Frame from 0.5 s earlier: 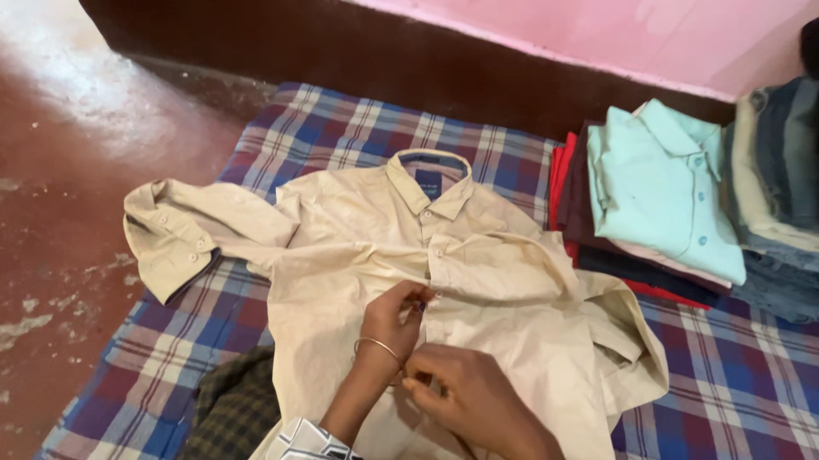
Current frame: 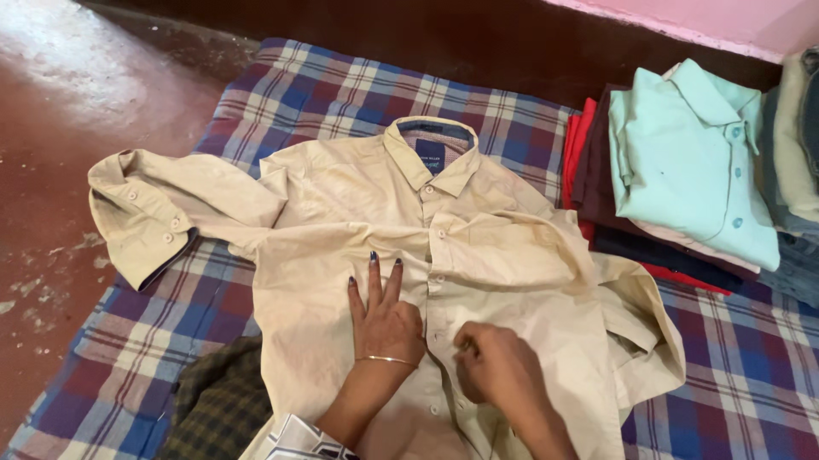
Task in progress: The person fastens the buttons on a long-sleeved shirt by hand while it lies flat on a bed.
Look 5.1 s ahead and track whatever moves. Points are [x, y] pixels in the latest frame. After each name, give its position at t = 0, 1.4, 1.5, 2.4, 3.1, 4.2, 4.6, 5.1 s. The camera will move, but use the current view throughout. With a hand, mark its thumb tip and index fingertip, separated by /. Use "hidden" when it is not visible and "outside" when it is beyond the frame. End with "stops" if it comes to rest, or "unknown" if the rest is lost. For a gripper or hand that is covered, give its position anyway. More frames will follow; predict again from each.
left hand: [417, 326]/[413, 326] [440, 320]/[437, 318] [443, 321]/[435, 317] [445, 310]/[444, 313] [445, 315]/[445, 311] [435, 313]/[429, 311] [441, 314]/[437, 308] [437, 316]/[434, 306]
right hand: [459, 355]/[460, 341] [449, 325]/[448, 314] [452, 321]/[449, 312] [453, 321]/[463, 300] [465, 319]/[477, 309] [439, 330]/[448, 311] [455, 318]/[477, 293] [450, 317]/[485, 284]

